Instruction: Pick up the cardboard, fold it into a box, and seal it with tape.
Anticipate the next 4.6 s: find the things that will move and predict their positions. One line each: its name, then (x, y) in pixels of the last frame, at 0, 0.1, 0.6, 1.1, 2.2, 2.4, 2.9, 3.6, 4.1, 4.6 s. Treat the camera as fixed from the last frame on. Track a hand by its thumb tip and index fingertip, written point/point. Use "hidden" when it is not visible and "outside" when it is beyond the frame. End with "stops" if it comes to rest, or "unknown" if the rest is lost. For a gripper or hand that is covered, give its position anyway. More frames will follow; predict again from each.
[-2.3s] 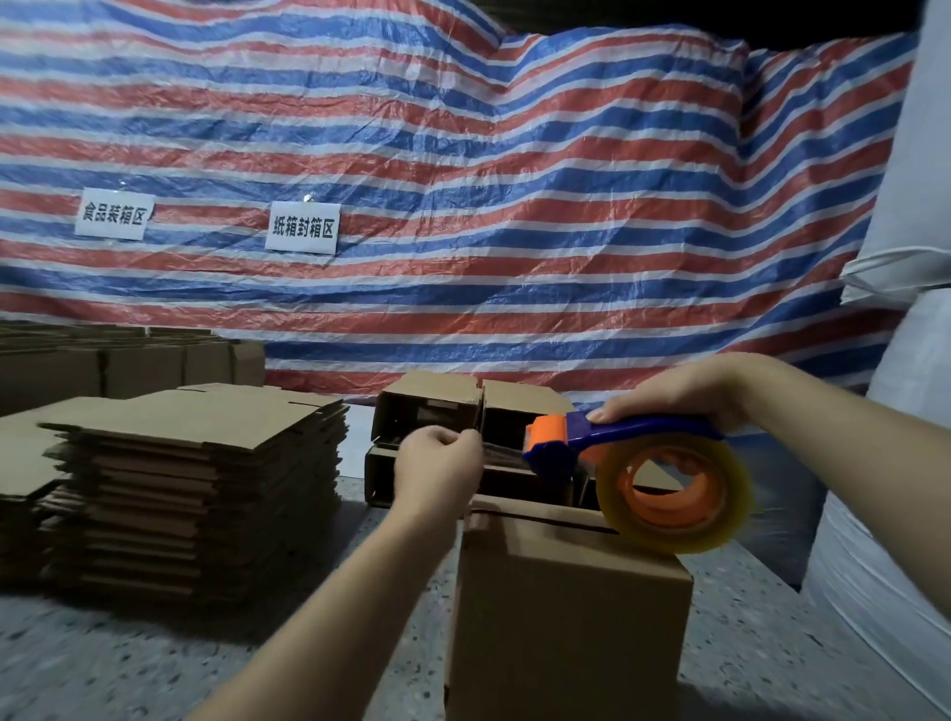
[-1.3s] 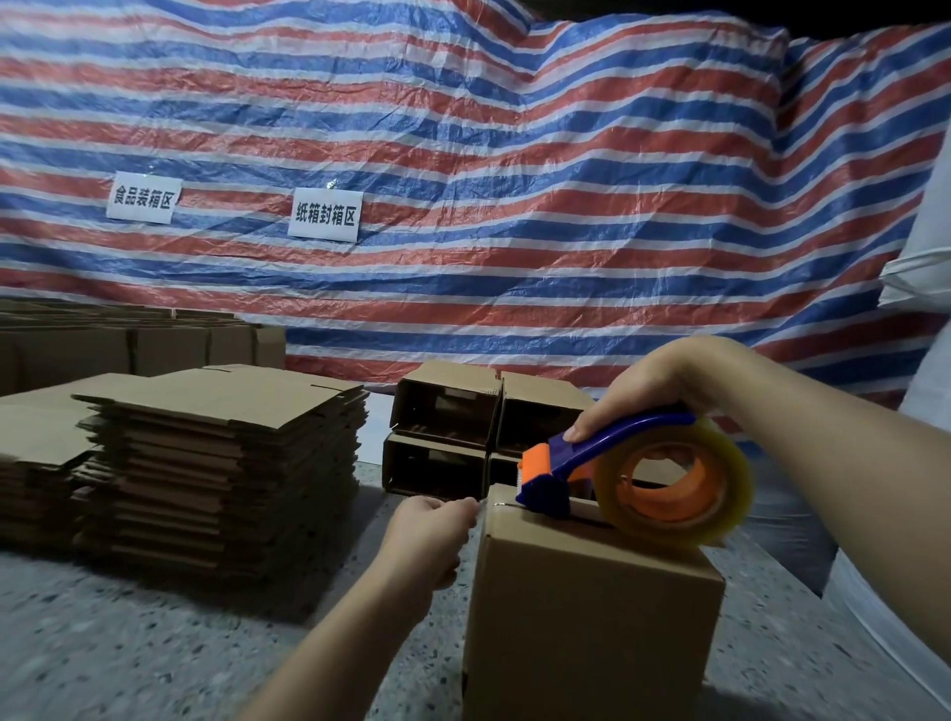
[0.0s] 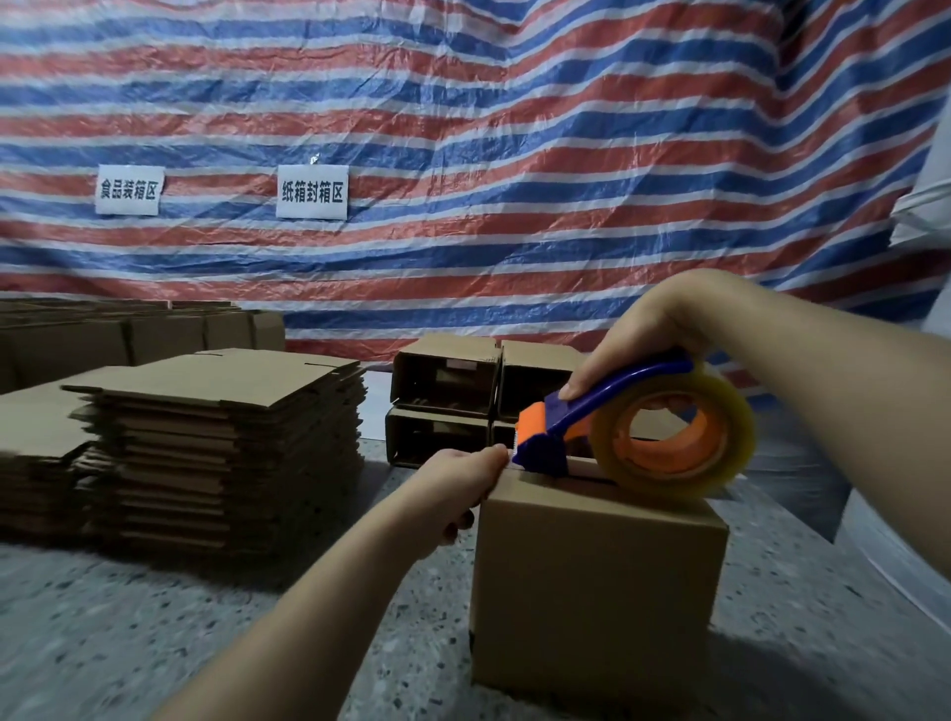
blue and orange tape dispenser: (639, 424) (646, 424) (756, 450) (752, 445) (852, 482) (932, 474) (923, 571) (763, 572) (823, 594) (823, 594)
small brown cardboard box: (597, 583) (600, 582) (610, 581) (617, 586) (604, 575) (605, 577) (606, 581) stops
left hand: (505, 444)/(503, 489) (509, 446)/(506, 490) (523, 446)/(517, 495) (635, 504)/(594, 445) (725, 564)/(661, 463) (733, 564)/(664, 474) (731, 558)/(704, 474) stops
right hand: (565, 403)/(606, 419) (578, 400)/(624, 423) (678, 414)/(712, 433) (666, 425)/(701, 433) (762, 445)/(799, 464) (839, 432)/(858, 457) (825, 570)/(882, 549) (719, 552)/(780, 600) (720, 485)/(713, 536) (715, 501)/(676, 524)

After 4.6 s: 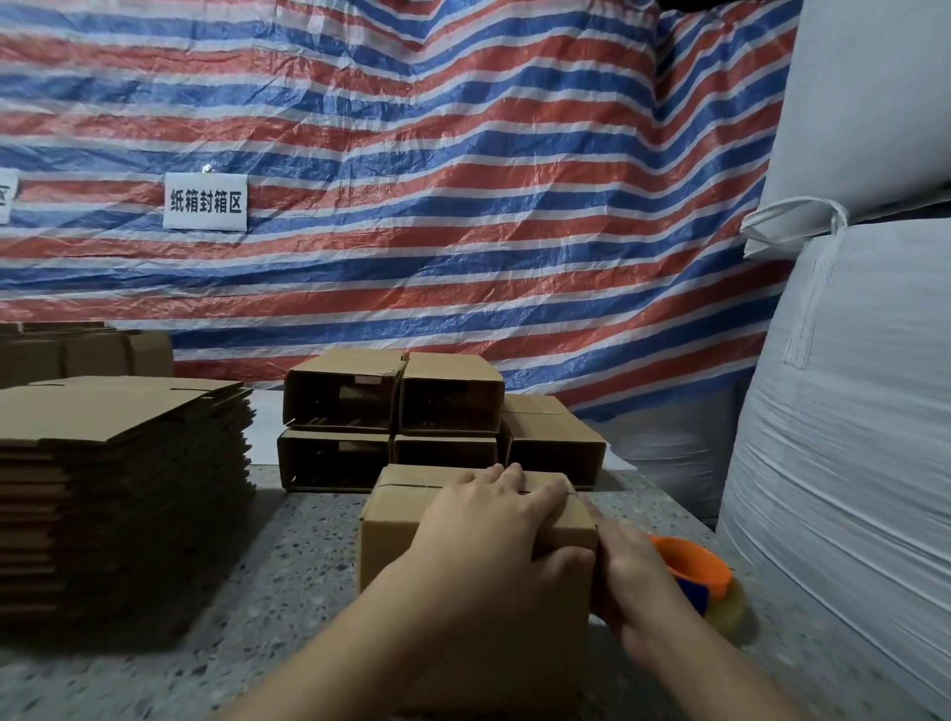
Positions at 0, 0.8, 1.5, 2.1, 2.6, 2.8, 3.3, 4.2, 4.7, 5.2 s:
small brown cardboard box: (475, 590) (475, 590) (466, 538) (459, 598) (561, 385) (579, 349) (549, 351) (528, 379) stops
left hand: (587, 549)/(567, 474) (588, 534)/(550, 472) (382, 437)/(394, 463) (350, 519)/(345, 556) (520, 403)/(493, 333) (519, 331)/(524, 301) (515, 341)/(511, 338) (490, 310)/(493, 319) (450, 301)/(432, 336) (262, 377)/(248, 379)
right hand: (579, 497)/(548, 522) (587, 481)/(564, 451) (537, 443)/(536, 476) (564, 523)/(550, 561) (624, 355)/(615, 359) (622, 322)/(615, 333) (576, 330)/(576, 342) (585, 336)/(580, 350) (574, 344)/(558, 366) (457, 324)/(454, 362)

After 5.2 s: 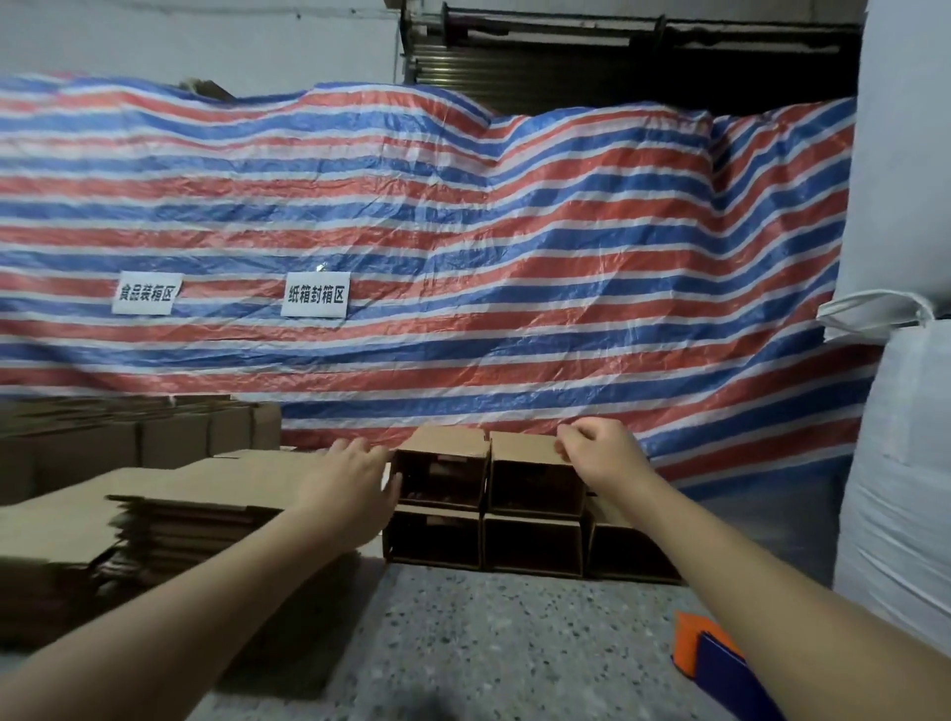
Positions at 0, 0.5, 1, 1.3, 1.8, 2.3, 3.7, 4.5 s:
small brown cardboard box: (238, 479) (233, 481) (317, 427) (413, 410) (529, 450) (542, 593) (562, 673) (591, 681)
left hand: (406, 463)/(391, 464) (324, 514)/(309, 500) (334, 438)/(332, 426) (395, 339)/(400, 357) (444, 337)/(434, 358) (462, 455)/(452, 471) (483, 508)/(467, 499) (493, 522)/(543, 570)
right hand: (560, 423)/(557, 456) (452, 468)/(452, 415) (443, 461)/(457, 405) (529, 321)/(554, 332) (626, 323)/(625, 347) (655, 475)/(638, 507) (657, 519)/(631, 543) (685, 561)/(648, 603)

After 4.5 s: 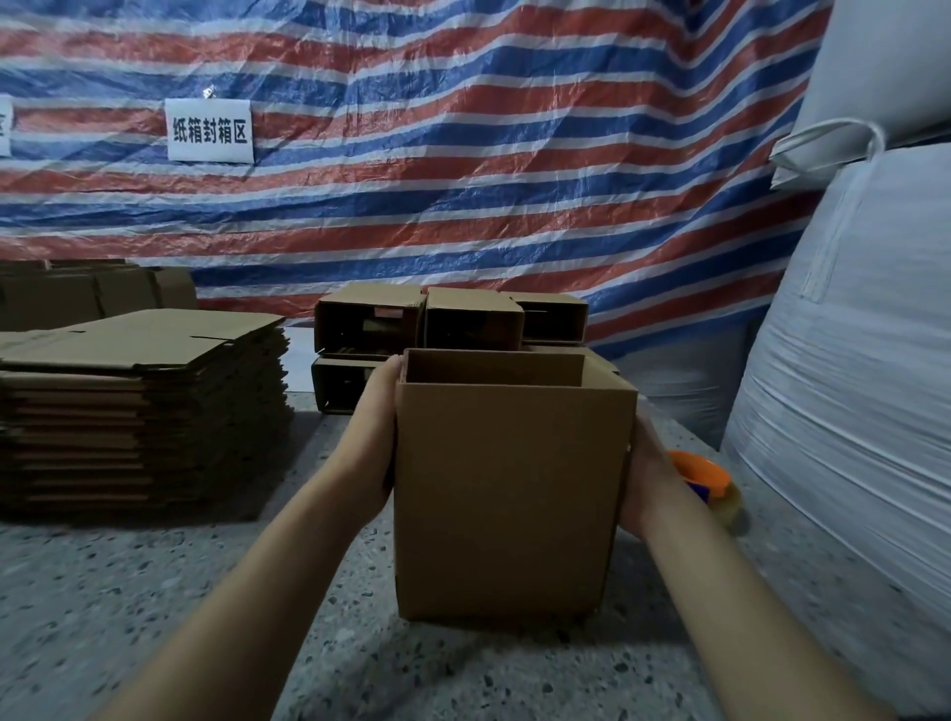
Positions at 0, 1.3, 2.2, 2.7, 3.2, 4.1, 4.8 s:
small brown cardboard box: (508, 488) (494, 491) (493, 493) (492, 496) (491, 503) (491, 511) (492, 512)
left hand: (408, 350)/(461, 391) (419, 407)/(435, 414) (361, 353)/(455, 385) (408, 387)/(437, 403) (408, 403)/(398, 370) (403, 407)/(427, 405) (515, 422)/(526, 396)
right hand: (610, 381)/(569, 418) (615, 397)/(558, 416) (572, 406)/(565, 439) (574, 409)/(556, 438) (569, 401)/(546, 390) (577, 412)/(555, 406) (588, 390)/(559, 397)

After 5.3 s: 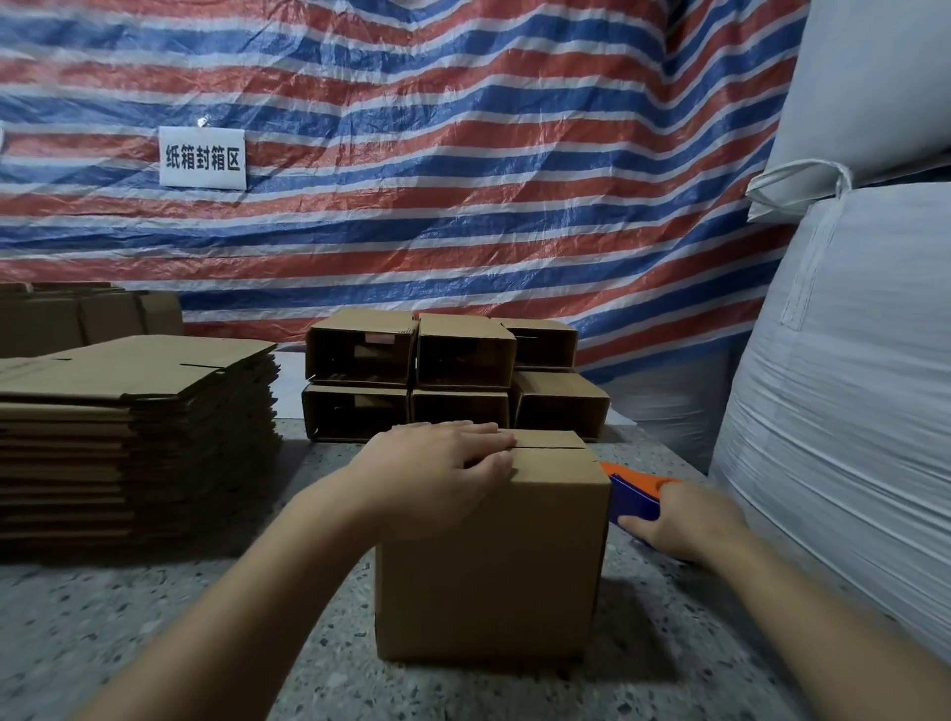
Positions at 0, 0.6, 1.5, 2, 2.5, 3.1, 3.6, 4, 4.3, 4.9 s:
blue and orange tape dispenser: (642, 498) (639, 413) (547, 375) (542, 377) (542, 376) (541, 375) (534, 377) (562, 382) (545, 386) (533, 389)
left hand: (512, 451)/(525, 426) (515, 451)/(524, 425) (432, 361)/(464, 381) (439, 339)/(453, 376) (445, 360)/(449, 375) (444, 354)/(459, 374) (392, 360)/(405, 368) (365, 364)/(379, 393) (356, 375)/(366, 433) (355, 437)/(360, 492)
right hand: (614, 513)/(654, 507) (623, 403)/(635, 426) (531, 310)/(535, 358) (526, 311)/(528, 356) (525, 310)/(528, 357) (528, 310)/(535, 363) (511, 318)/(517, 350) (525, 329)/(536, 354) (498, 344)/(521, 367) (480, 348)/(506, 372)

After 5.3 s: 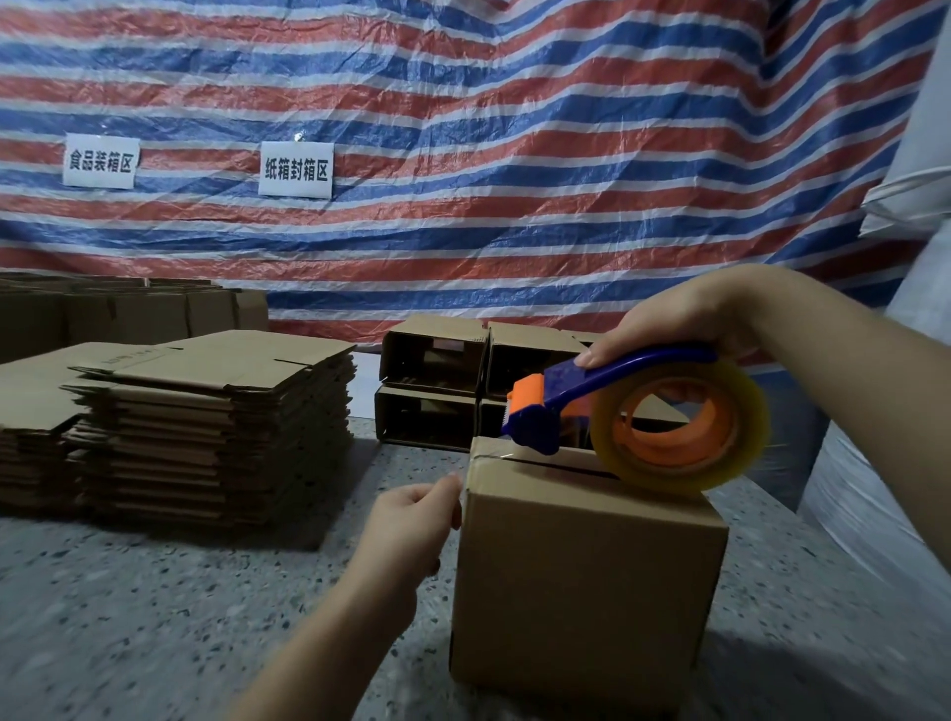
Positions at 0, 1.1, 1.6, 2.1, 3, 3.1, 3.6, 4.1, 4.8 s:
blue and orange tape dispenser: (642, 413) (641, 413) (641, 414) (755, 457) (838, 497) (838, 499) (849, 495) (865, 522) (746, 537)
small brown cardboard box: (585, 577) (591, 578) (589, 579) (589, 578) (589, 583) (590, 581) (566, 575) stops
left hand: (460, 469)/(458, 514) (516, 477)/(468, 420) (538, 492)/(513, 422) (547, 490)/(521, 436) (655, 539)/(590, 426) (654, 535)/(587, 415) (736, 557)/(673, 448) (741, 553)/(693, 463) (741, 555)/(693, 464)
right hand: (580, 367)/(603, 395) (578, 363)/(597, 392) (581, 369)/(608, 401) (697, 416)/(714, 443) (774, 441)/(787, 470) (777, 444)/(790, 480) (802, 439)/(797, 473) (784, 498)/(822, 504) (712, 547)/(760, 531)

